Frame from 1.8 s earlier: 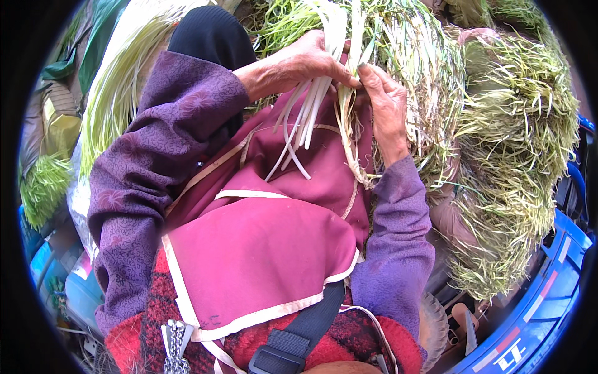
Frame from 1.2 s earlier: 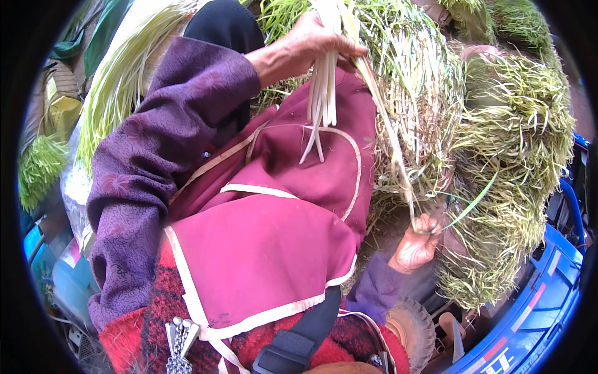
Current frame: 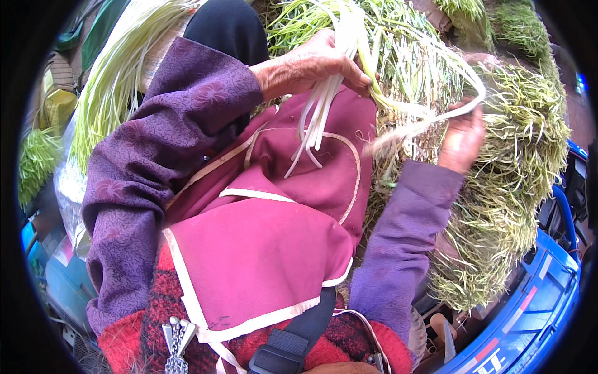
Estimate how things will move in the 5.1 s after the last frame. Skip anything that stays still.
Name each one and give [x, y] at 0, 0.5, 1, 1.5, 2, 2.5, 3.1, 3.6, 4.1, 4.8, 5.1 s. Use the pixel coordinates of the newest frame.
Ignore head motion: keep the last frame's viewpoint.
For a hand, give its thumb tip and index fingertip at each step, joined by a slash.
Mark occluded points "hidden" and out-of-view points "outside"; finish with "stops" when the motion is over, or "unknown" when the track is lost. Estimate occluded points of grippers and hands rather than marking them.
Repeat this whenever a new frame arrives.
bunch of peeled white stalks: [334, 77] [342, 73] [313, 39] [281, 32] [233, 39] [229, 43] [239, 52] [238, 60] [234, 59] [225, 49] [226, 55]
single pale green stalk: [378, 96] [375, 92] [355, 71] [257, 75] [200, 79] [202, 87] [205, 90] [203, 94] [200, 93] [190, 87] [192, 93]
strip of green outer leaf: hidden hidden hidden [381, 202] [384, 229] hidden hidden hidden hidden hidden hidden
left hand: [368, 79]/[371, 68] [378, 64]/[372, 65] outside outside outside outside outside outside outside [272, 10]/[286, 22] [279, 18]/[294, 26]
right hand: [479, 106]/[473, 99] [378, 81]/[379, 70] [365, 166]/[380, 132] [363, 248]/[358, 243] [363, 268]/[359, 265] unknown

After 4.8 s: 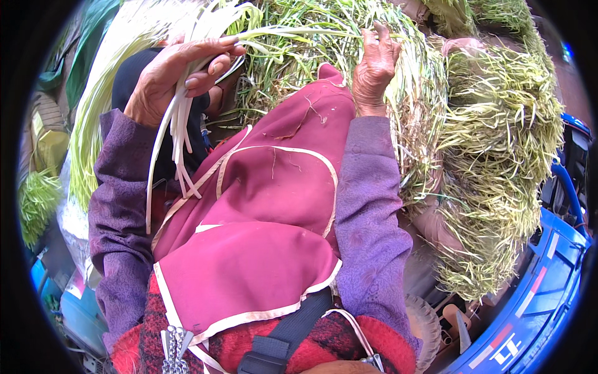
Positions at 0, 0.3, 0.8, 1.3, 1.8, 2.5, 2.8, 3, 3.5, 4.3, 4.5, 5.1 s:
bunch of peeled white stalks: [186, 92] [187, 99] [187, 108] [184, 94] [189, 99] [190, 104] [190, 102] [189, 93] [180, 96] [249, 79] [256, 84] [277, 82]
single pale green stalk: [160, 136] [162, 143] [165, 146] [161, 135] [164, 141] [166, 144] [166, 143] [165, 138] [156, 133] [240, 110] [264, 94] hidden
left hand: [223, 43]/[240, 51] [231, 51]/[249, 54] [225, 26]/[247, 38] [200, 6]/[222, 10] [213, 15]/[238, 20] [217, 18]/[243, 25] [213, 16]/[237, 22] [209, 11]/[234, 14] [183, 3]/[211, 4] [291, 43]/[298, 54] [303, 57]/[312, 73] [305, 5]/[324, 21]
right hand: [368, 45]/[363, 29] [355, 57]/[351, 51] [362, 36]/[358, 31] [333, 35]/[334, 24] [306, 26]/[313, 10] [287, 19]/[295, 2] [301, 28]/[298, 26] [294, 29]/[301, 17] [279, 18]/[272, 25] [335, 12]/[325, 10] [361, 3]/outside [395, 112]/[401, 116]

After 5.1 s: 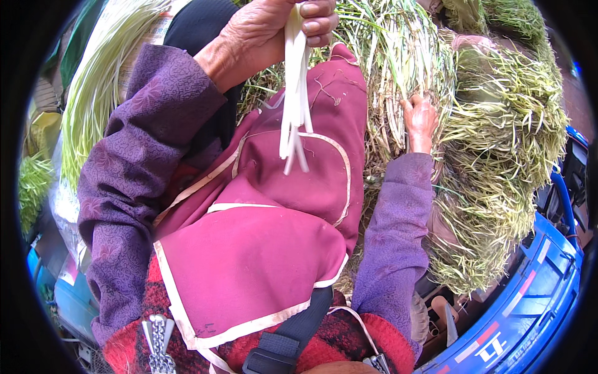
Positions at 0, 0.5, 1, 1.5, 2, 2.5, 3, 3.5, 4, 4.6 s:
bunch of peeled white stalks: [296, 56] [309, 59] [309, 74] [315, 57] [326, 77] [295, 65] [306, 72] [311, 78] [313, 84] [304, 64]
single pale green stalk: hidden [430, 103] [354, 111] [372, 78] [372, 105] [388, 101] [339, 88] [341, 102] [341, 111] [368, 86]
left hand: outside [360, 22]/[364, 27] [362, 65]/[354, 58] [363, 41]/[355, 35] [378, 74]/[372, 65] [347, 48]/[339, 42] [350, 68]/[343, 56] [347, 74]/[346, 65] [355, 78]/[355, 75] [343, 33]/[340, 27]
right hand: [404, 100]/[410, 105] [430, 100]/[431, 97] [348, 136]/[354, 134] [408, 159]/[410, 151] [387, 143]/[384, 131] [384, 104]/[378, 104] [324, 103]/[328, 98] [353, 56]/[369, 44] [373, 60]/[381, 51] [429, 211]/[437, 204]

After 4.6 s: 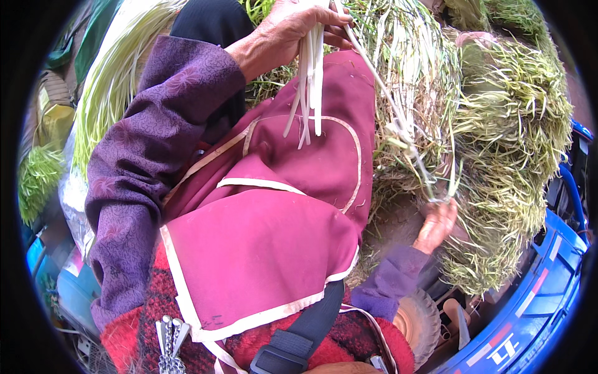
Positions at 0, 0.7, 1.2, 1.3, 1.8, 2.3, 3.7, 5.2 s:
bunch of peeled white stalks: [313, 49] [294, 37] [301, 37] [303, 44] [303, 42] [302, 45] [339, 63] [332, 50]
single pale green stalk: [374, 73] [365, 68] [380, 75] [306, 100] [270, 94] [272, 104] hidden hidden
single pale green stalk: hidden hidden hidden hidden [441, 66] [451, 66] [376, 90] [374, 75]
left hand: [347, 20]/[344, 16] outside outside outside outside outside/[338, 2] [376, 51]/[375, 48] [367, 27]/[372, 34]
right hand: [441, 201]/[448, 194] [391, 160]/[392, 146] [406, 183]/[411, 173] [423, 142]/[424, 137] [447, 85]/[446, 82] [457, 79]/[456, 82] [398, 162]/[403, 153] [409, 144]/[412, 137]

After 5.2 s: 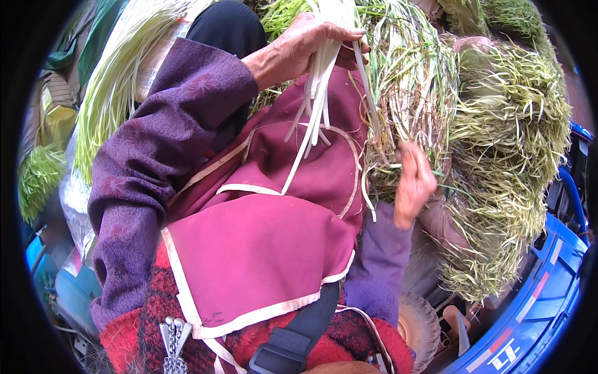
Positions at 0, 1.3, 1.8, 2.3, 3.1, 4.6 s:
bunch of peeled white stalks: [324, 58] [310, 61] [317, 57] [299, 48] [313, 59] [320, 73]
left hand: [358, 34]/[363, 42] [346, 38]/[349, 38] [352, 20]/[351, 22] outside [329, 2]/[328, 3] [365, 45]/[363, 48]
right hand: [403, 151]/[406, 143] [382, 99]/[386, 90] [385, 113]/[408, 89] [384, 178]/[394, 162] [358, 121]/[361, 107] [406, 121]/[395, 121]

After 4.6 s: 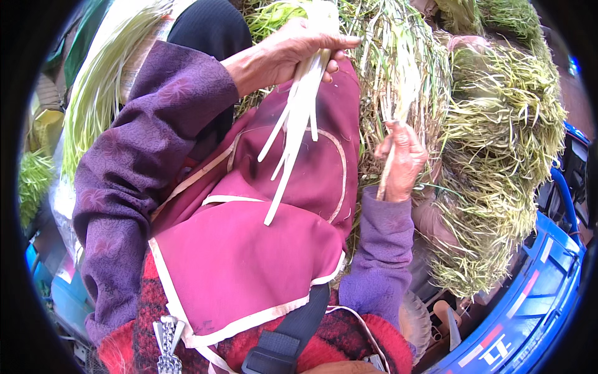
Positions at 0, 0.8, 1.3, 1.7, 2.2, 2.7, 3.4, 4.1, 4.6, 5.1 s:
bunch of peeled white stalks: [309, 75] [312, 82] [308, 60] [329, 96] [323, 93] [307, 79] [315, 92] [312, 88] [310, 70] [293, 50]
single pale green stalk: [403, 108] [345, 99] [358, 85] [360, 123] [369, 118] [459, 124] [343, 93] [348, 108] [355, 96] [341, 74]
left hand: [358, 46]/[355, 49] [346, 70]/[345, 57] [346, 37]/[345, 32] [369, 86]/[364, 77] [364, 81]/[360, 72] [351, 64]/[342, 61] [354, 85]/[347, 80] [351, 77]/[349, 70] [350, 56]/[346, 51] outside
right hand: [398, 125]/[387, 124] [356, 68]/[355, 63] [428, 156]/[421, 144] [393, 179]/[387, 178] [371, 106]/[368, 101] [458, 110]/[463, 105] [336, 98]/[344, 87] [371, 96]/[378, 81] [394, 191]/[400, 190] [342, 168]/[360, 128]

